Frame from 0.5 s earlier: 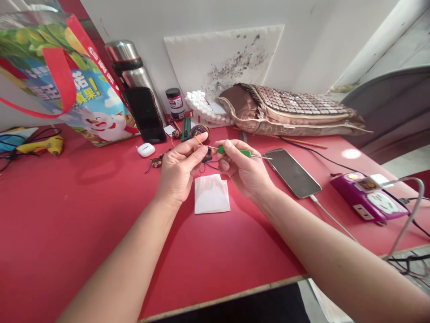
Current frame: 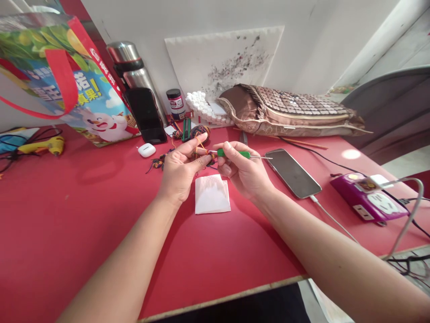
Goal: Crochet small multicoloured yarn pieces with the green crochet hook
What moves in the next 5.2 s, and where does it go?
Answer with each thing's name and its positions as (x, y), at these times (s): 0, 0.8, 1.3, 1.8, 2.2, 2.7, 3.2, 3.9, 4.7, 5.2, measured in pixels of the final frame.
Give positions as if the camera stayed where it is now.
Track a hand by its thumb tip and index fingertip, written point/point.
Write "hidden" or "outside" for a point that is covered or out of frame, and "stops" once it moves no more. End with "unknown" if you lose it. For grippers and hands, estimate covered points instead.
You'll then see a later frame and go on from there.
green crochet hook: (234, 154) (235, 153) (226, 157) (229, 154) (235, 152) (248, 153) (236, 151) (233, 151) (245, 154) (258, 149)
multicoloured crochet piece with working yarn: (209, 157) (210, 156) (208, 157) (200, 158) (198, 160) (198, 168) (215, 161) (208, 151) (226, 166) (221, 165)
left hand: (218, 156)/(208, 135) (220, 153)/(208, 130) (217, 150)/(205, 128) (210, 149)/(204, 131) (210, 155)/(204, 140) (209, 164)/(213, 139) (222, 157)/(217, 132) (222, 152)/(209, 134) (232, 168)/(231, 145) (232, 170)/(234, 149)
right hand: (223, 141)/(218, 150) (223, 140)/(217, 146) (217, 146)/(210, 147) (217, 149)/(209, 144) (223, 146)/(214, 146) (236, 148)/(228, 153) (231, 141)/(221, 143) (225, 141)/(217, 140) (241, 118)/(230, 153) (252, 114)/(238, 151)

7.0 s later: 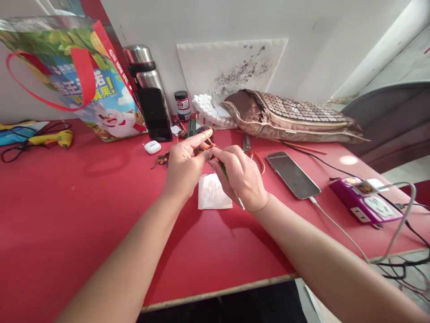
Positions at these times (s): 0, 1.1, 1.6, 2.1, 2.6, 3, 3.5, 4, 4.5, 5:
green crochet hook: (223, 169) (250, 151) (238, 147) (237, 147) (235, 149) (240, 148) (238, 156) (241, 150) (248, 147) (253, 147)
multicoloured crochet piece with working yarn: (209, 151) (215, 156) (219, 148) (219, 149) (220, 152) (217, 150) (215, 152) (212, 152) (207, 152) (207, 155)
left hand: (223, 150)/(218, 134) (223, 157)/(223, 140) (232, 154)/(226, 136) (227, 153)/(222, 139) (225, 147)/(220, 139) (224, 150)/(217, 138) (226, 147)/(214, 136) (219, 150)/(212, 134) (216, 150)/(210, 134) (217, 155)/(215, 137)
right hand: (212, 164)/(206, 153) (233, 142)/(231, 151) (235, 129)/(230, 141) (235, 127)/(227, 140) (229, 132)/(225, 144) (232, 132)/(225, 142) (225, 142)/(222, 146) (232, 136)/(224, 143) (237, 135)/(231, 146) (240, 135)/(234, 144)

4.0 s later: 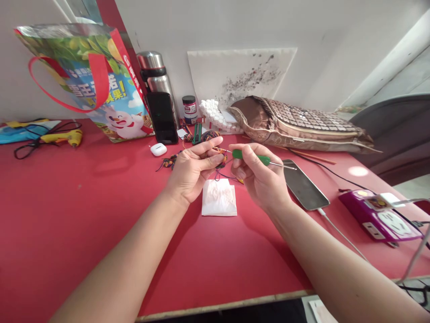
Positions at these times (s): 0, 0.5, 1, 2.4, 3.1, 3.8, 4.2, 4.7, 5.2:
green crochet hook: (251, 157) (258, 155) (263, 154) (244, 152) (251, 157) (255, 159) (266, 157) (273, 155) (273, 155)
multicoloured crochet piece with working yarn: (219, 157) (215, 157) (215, 160) (227, 155) (223, 157) (239, 171) (240, 174) (235, 174) (233, 171)
left hand: (226, 156)/(220, 139) (224, 156)/(218, 139) (225, 160)/(223, 142) (237, 154)/(227, 135) (234, 161)/(223, 133) (244, 170)/(243, 146) (247, 175)/(246, 148) (241, 174)/(241, 151) (238, 172)/(237, 150)
right hand: (242, 143)/(233, 149) (248, 142)/(240, 152) (251, 142)/(243, 151) (242, 136)/(234, 144) (239, 142)/(233, 149) (257, 124)/(243, 158) (262, 124)/(251, 158) (272, 124)/(253, 158) (268, 127)/(250, 158)

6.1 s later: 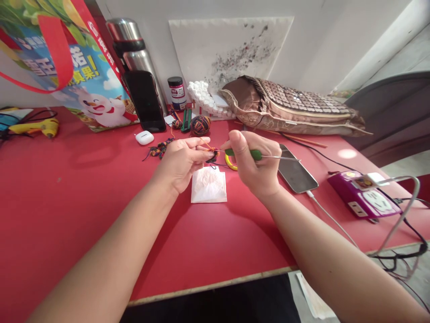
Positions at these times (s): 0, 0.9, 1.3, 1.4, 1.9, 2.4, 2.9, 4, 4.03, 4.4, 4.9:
green crochet hook: (243, 153) (229, 166) (241, 159) (242, 159) (245, 156) (249, 146) (250, 142) (243, 139) (243, 139) (240, 143) (238, 141)
multicoloured crochet piece with working yarn: (212, 155) (204, 147) (208, 150) (208, 150) (207, 149) (208, 150) (213, 151) (212, 144) (212, 144) (210, 149) (217, 144)
left hand: (220, 154)/(213, 141) (210, 146)/(212, 125) (210, 148)/(213, 130) (210, 148)/(213, 133) (210, 149)/(214, 127) (214, 148)/(214, 133) (218, 151)/(217, 129) (219, 146)/(216, 127) (220, 147)/(216, 126) (221, 147)/(213, 123) (226, 146)/(216, 123)
right hand: (231, 132)/(223, 160) (209, 155)/(205, 156) (216, 147)/(219, 161) (216, 145)/(221, 161) (218, 141)/(224, 159) (226, 129)/(229, 150) (231, 120)/(230, 144) (235, 107)/(227, 136) (235, 107)/(227, 136) (231, 110)/(224, 140) (234, 109)/(223, 134)

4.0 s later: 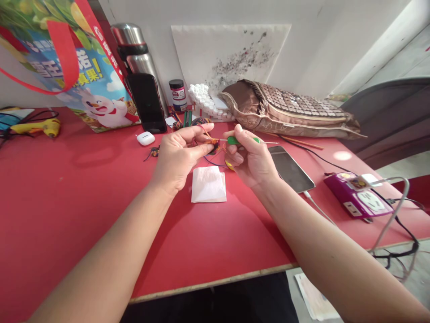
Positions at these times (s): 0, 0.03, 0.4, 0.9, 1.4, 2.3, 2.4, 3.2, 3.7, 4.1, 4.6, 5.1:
green crochet hook: (243, 141) (243, 141) (239, 144) (238, 142) (236, 146) (237, 143) (236, 146) (239, 142) (243, 141) (250, 140) (255, 138) (238, 141)
multicoloured crochet piece with working yarn: (213, 145) (213, 145) (211, 150) (217, 145) (211, 149) (213, 146) (214, 147) (210, 146) (207, 145) (206, 147) (207, 153) (221, 148)
left hand: (220, 147)/(217, 128) (220, 148)/(217, 128) (222, 148)/(214, 125) (226, 147)/(217, 125) (223, 146)/(214, 126) (224, 143)/(213, 123) (225, 142)/(212, 123) (217, 139)/(211, 125) (216, 142)/(211, 124) (215, 145)/(213, 123) (215, 150)/(213, 129) (228, 144)/(221, 121)
right hand: (235, 110)/(227, 137) (235, 110)/(227, 137) (231, 113)/(225, 141) (234, 112)/(224, 135) (227, 119)/(220, 143) (228, 121)/(221, 140) (222, 130)/(220, 143) (231, 124)/(221, 134) (233, 121)/(224, 137) (238, 114)/(230, 137) (243, 110)/(236, 139) (246, 105)/(224, 137)

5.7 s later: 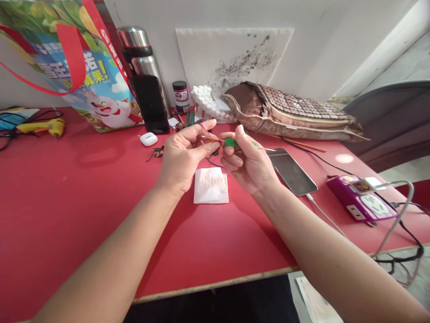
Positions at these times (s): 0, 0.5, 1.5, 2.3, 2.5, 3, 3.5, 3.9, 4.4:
green crochet hook: (239, 144) (240, 142) (232, 143) (228, 145) (228, 144) (233, 141) (233, 141) (234, 145) (243, 146)
multicoloured crochet piece with working yarn: (216, 147) (221, 149) (217, 150) (214, 148) (212, 146) (210, 140) (211, 143) (213, 141) (224, 156)
left hand: (223, 141)/(217, 126) (226, 142)/(217, 126) (224, 140)/(221, 134) (223, 147)/(215, 135) (222, 146)/(213, 132) (219, 142)/(209, 125) (221, 142)/(210, 126) (225, 144)/(214, 130) (227, 158)/(229, 132)
right hand: (243, 111)/(221, 138) (238, 117)/(224, 132) (230, 120)/(221, 137) (227, 133)/(220, 137) (227, 133)/(220, 136) (227, 131)/(220, 132) (227, 130)/(219, 132) (222, 137)/(220, 133) (239, 114)/(231, 145)

